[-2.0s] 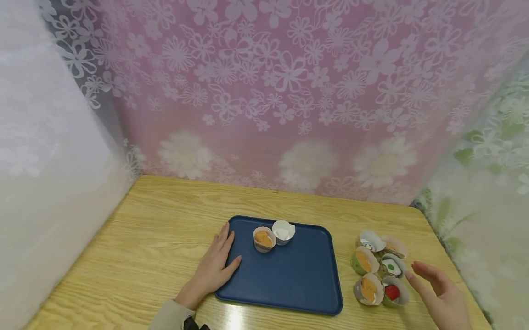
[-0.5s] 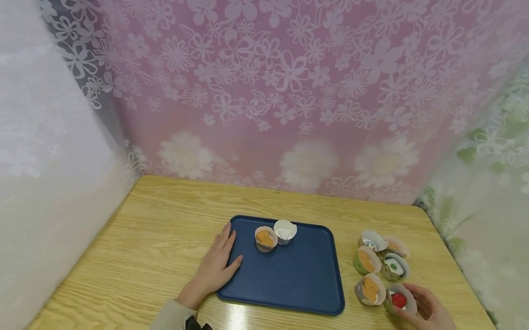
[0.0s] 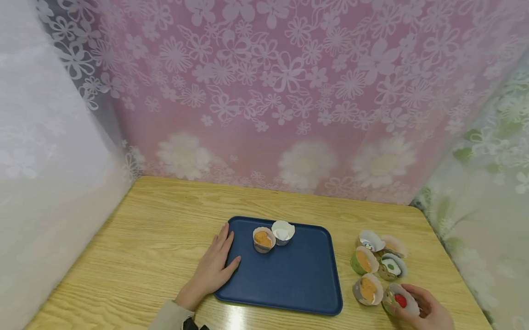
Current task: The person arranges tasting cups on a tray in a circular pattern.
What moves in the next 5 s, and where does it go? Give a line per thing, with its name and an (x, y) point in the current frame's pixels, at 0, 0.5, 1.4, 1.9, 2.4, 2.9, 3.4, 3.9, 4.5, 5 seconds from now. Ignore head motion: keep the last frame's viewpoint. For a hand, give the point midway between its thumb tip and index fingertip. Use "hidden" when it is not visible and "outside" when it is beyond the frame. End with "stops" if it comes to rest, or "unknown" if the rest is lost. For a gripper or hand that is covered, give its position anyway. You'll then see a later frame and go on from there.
paper cup with red strawberry topping: (399, 302) (411, 292) (364, 245) (321, 240) (284, 238) (258, 247) (247, 252) stops
right hand: (400, 292) (408, 283) (364, 239) (322, 235) (284, 236) (258, 245) (248, 252) stops

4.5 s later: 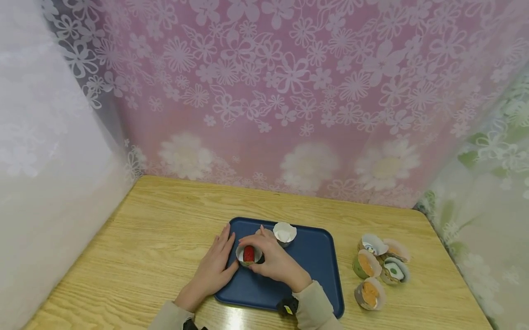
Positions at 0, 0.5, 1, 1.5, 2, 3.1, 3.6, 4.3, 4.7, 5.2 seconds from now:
right hand: (249, 255) (247, 256) (249, 255) (248, 254) (260, 240) (395, 273) (385, 286) (372, 288) (366, 290) (362, 281)

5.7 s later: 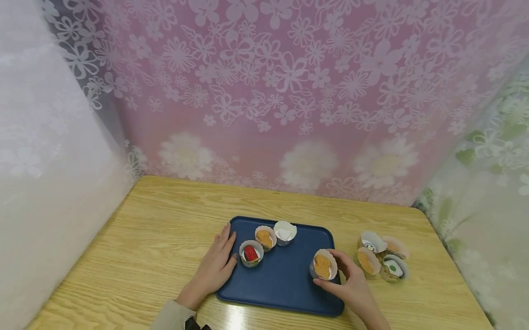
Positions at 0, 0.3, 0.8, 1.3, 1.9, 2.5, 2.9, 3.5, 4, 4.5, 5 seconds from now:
purple-gray paper cup with orange topping: (323, 266) (295, 261) (274, 268) (267, 274) (264, 277) stops
right hand: (324, 263) (296, 260) (273, 266) (268, 272) (270, 275) (268, 275) (268, 274) (295, 264) (348, 237) (403, 244) (411, 256)

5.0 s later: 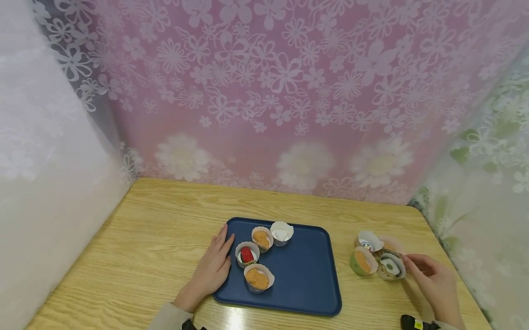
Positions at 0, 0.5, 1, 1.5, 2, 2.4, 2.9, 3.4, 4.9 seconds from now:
paper cup with white, green-dotted topping: (391, 266) (390, 266) (388, 268) (387, 267) (387, 269) (389, 270) (398, 262) (369, 245) (302, 245)
right hand: (407, 255) (405, 258) (393, 264) (387, 262) (386, 267) (387, 268) (396, 260) (369, 244) (303, 245)

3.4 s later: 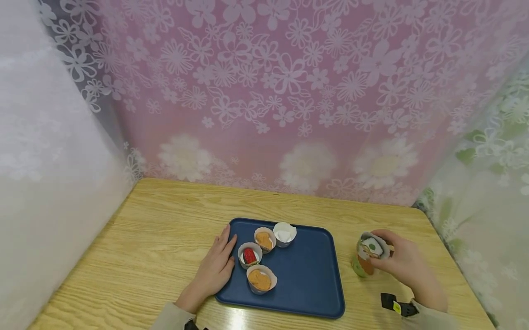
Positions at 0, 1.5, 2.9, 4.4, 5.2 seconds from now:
paper cup with white, green-dotted topping: (373, 247) (304, 247) stops
green paper cup with orange topping: (362, 266) (362, 266) hidden (354, 266) (349, 263)
right hand: (373, 246) (305, 247) (339, 244) (357, 264) (349, 261)

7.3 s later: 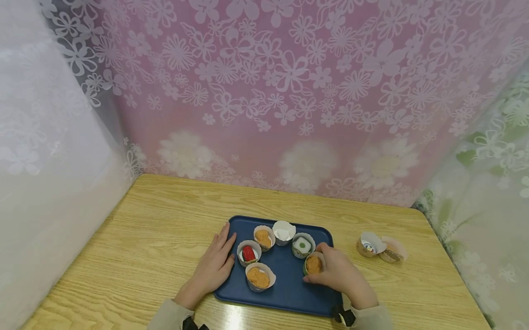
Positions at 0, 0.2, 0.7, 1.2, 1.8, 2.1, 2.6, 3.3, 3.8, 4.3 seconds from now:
paper cup with white, dark-speckled topping: (371, 245) (371, 245) (371, 245) (371, 245) (371, 245) (371, 245) (371, 245) (370, 245) (362, 247) (355, 249)
right hand: (314, 266) (314, 265) (313, 264) (313, 261) (328, 239) (356, 228) (379, 229) (369, 239) (361, 240) (353, 243)

